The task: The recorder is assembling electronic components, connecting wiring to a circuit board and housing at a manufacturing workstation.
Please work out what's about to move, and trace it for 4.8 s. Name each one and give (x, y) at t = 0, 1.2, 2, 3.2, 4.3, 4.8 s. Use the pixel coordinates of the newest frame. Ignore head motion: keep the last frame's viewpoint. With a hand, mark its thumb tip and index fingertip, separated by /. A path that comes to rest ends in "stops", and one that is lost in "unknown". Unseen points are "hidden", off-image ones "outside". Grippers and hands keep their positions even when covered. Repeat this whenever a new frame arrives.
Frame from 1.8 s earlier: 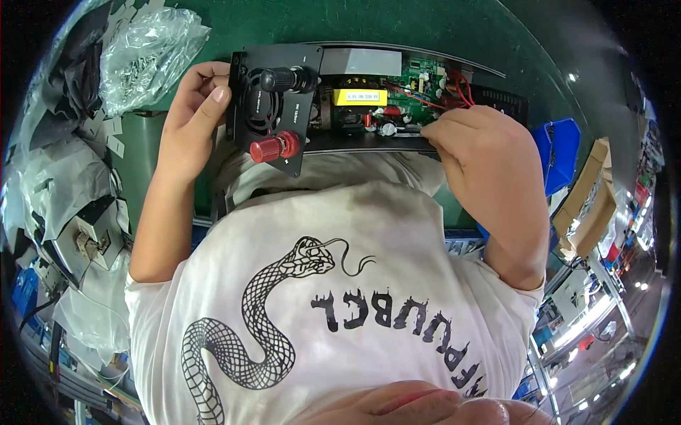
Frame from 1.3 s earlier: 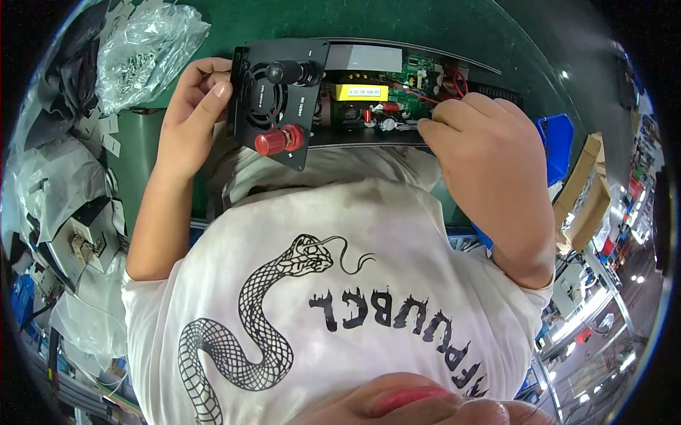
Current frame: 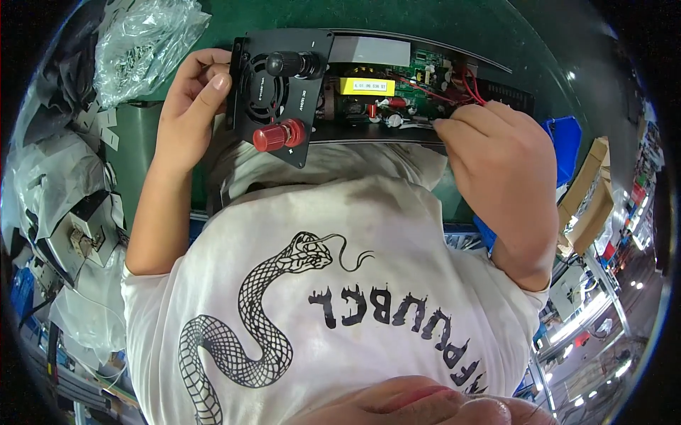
black tweezers: (418, 123) (417, 121) (423, 121) (436, 125) (421, 122) (582, 120)
left hand: (224, 73)/(232, 54) (218, 72)/(228, 55) (212, 71)/(226, 56) (215, 67)/(226, 57) (213, 68)/(228, 56) (235, 77)/(239, 68)
right hand: (457, 143)/(449, 131) (441, 131)/(439, 119) (443, 132)/(448, 124) (459, 134)/(460, 124) (444, 130)/(453, 135) (572, 140)/(577, 123)

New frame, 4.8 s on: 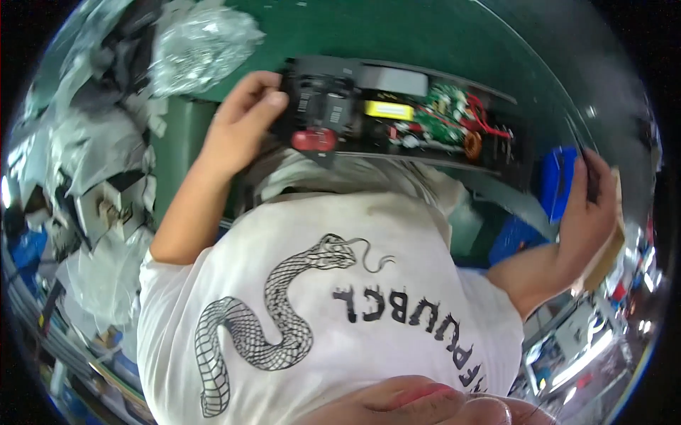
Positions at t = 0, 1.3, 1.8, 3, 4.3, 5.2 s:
black tweezers: (578, 140) (533, 117) stops
small screw: hidden hidden hidden (431, 177) (438, 147) (434, 145)
left hand: (281, 92)/(284, 84) (252, 174)/(250, 174) (370, 222)/(383, 219) (386, 182)/(402, 177) (398, 156)/(416, 150) (406, 162)/(415, 161)
right hand: (573, 163)/(578, 147) (563, 161)/(564, 159) (529, 197)/(530, 189) (431, 181)/(440, 179) (438, 160)/(435, 161) (435, 152)/(440, 158)

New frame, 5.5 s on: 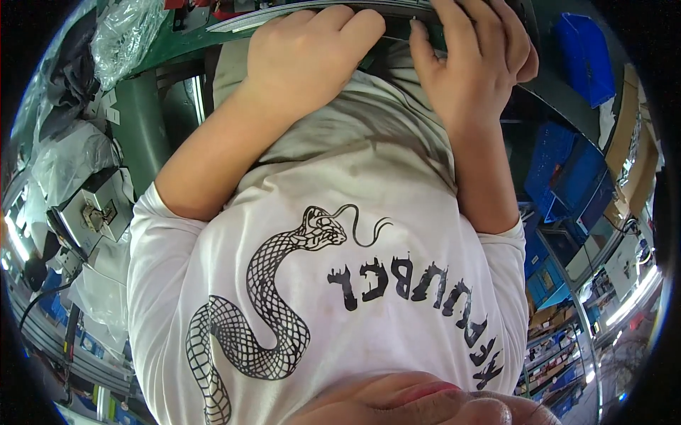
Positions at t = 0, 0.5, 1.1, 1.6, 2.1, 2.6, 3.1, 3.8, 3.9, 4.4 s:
black inverter housing with circuit board: (346, 5) outside outside outside outside outside stops
small screw: hidden hidden hidden hidden hidden hidden hidden (283, 85) (289, 86) (318, 8)
left hand: (356, 40)/(359, 33) (351, 19)/outside (351, 32)/(365, 7) (368, 15)/(369, 4) (385, 23)/(385, 24) (269, 38)/(261, 49) (133, 45)/(132, 43) (275, 85)/(279, 97) (281, 82)/(286, 93) (280, 56)/(293, 60)
right hand: (421, 5)/outside (416, 10)/outside (423, 33)/(445, 26) (425, 25)/(418, 3) (429, 24)/(428, 11) (468, 31)/outside (400, 61)/(387, 39) (295, 92)/(272, 74) (303, 90)/(284, 73) (329, 21)/(331, 12)

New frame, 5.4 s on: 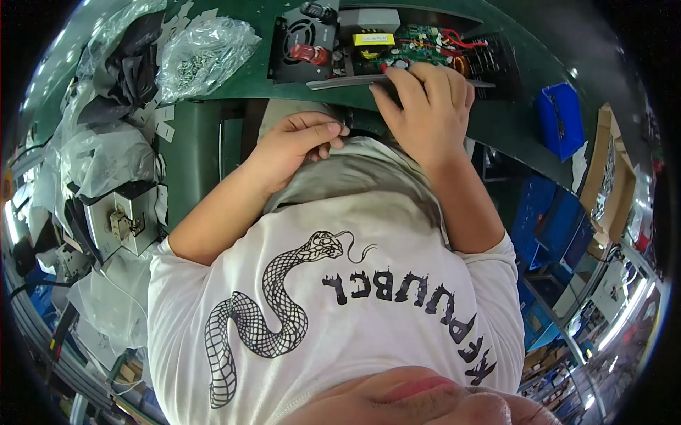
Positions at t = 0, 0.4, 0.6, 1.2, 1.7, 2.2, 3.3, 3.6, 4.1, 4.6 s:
black inverter housing with circuit board: (392, 50) (404, 50) (406, 51) outside hidden hidden hidden hidden hidden hidden
dark gray cloth: (122, 72) (122, 72) (122, 72) (122, 72) (122, 72) (87, 106) (316, 105) (332, 105) (305, 108) (322, 92)
left hand: (332, 123)/(341, 129) (330, 131)/(340, 131) (307, 124)/(316, 120) (297, 98)/(297, 96) (306, 106)/(300, 103) (307, 106)/(302, 98) (406, 117)/(404, 118) (377, 111)/(384, 96) (311, 61)/(361, 62) (366, 116)/(388, 73)
right hand: (382, 88)/(388, 78) (386, 84)/(388, 70) (385, 82)/(391, 72) outside unknown

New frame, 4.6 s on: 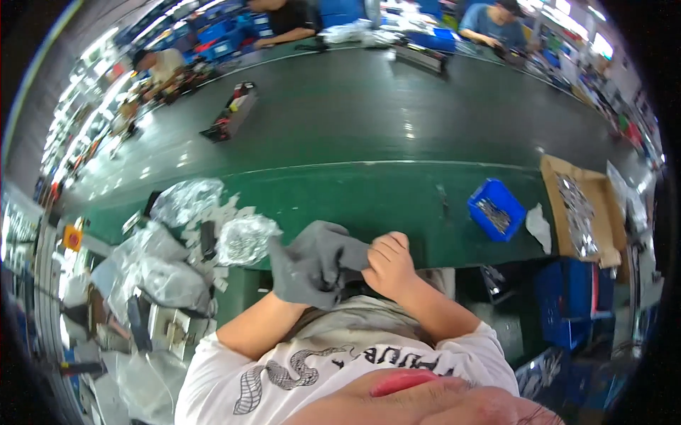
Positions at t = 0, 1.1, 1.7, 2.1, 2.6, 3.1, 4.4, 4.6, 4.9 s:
black inverter housing with circuit board: (231, 112) (231, 112) (231, 112) (231, 112) (299, 111) (299, 115) (350, 249) stops
dark gray cloth: (317, 263) (175, 241) (179, 242) stops
small screw: hidden hidden hidden (419, 247) (423, 249) (422, 247) (392, 228) (393, 224) (394, 222)
left hand: (334, 270)/(348, 245) (153, 233)/(142, 223) (217, 126)/(206, 131) (232, 105)/(224, 115) (272, 108)/(271, 99) (289, 127)/(277, 121) (273, 249)/(283, 248) (298, 259)/(291, 234) (330, 287)/(306, 235)
right hand: (366, 267)/(365, 252) (486, 213)/(485, 210) (492, 200)/(497, 201) (423, 249)/(425, 248) (424, 252)/(427, 250) (422, 251)/(425, 249) (389, 231)/(388, 231) stops

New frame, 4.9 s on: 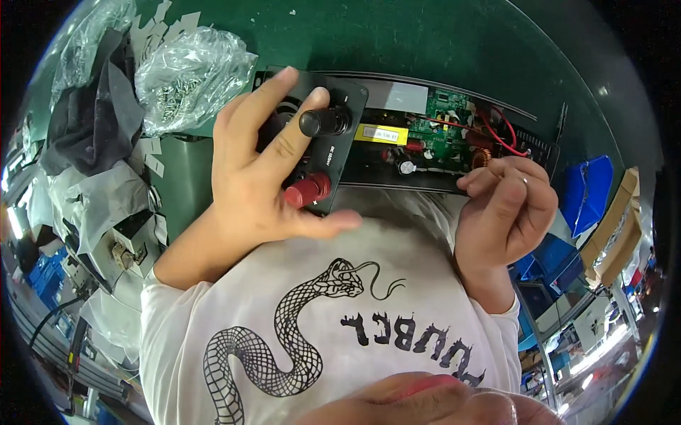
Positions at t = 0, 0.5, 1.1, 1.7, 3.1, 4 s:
black inverter housing with circuit board: (402, 136) (404, 141) (398, 143) (398, 108) (384, 96) (384, 96)
small screw: (525, 180) (534, 190) (535, 191) (514, 150) (405, 211) (445, 151)
left hand: (349, 220)/(314, 95) (285, 153)/(279, 104) (264, 145)/(254, 92) (258, 95)/(262, 64) (356, 202)/(374, 189) (399, 164)/(399, 154)
right hand: (512, 185)/(507, 177) (520, 197)/(516, 180) (525, 202)/(515, 183) (500, 157)/(496, 151) (407, 215)/(415, 217) (447, 159)/(455, 151)

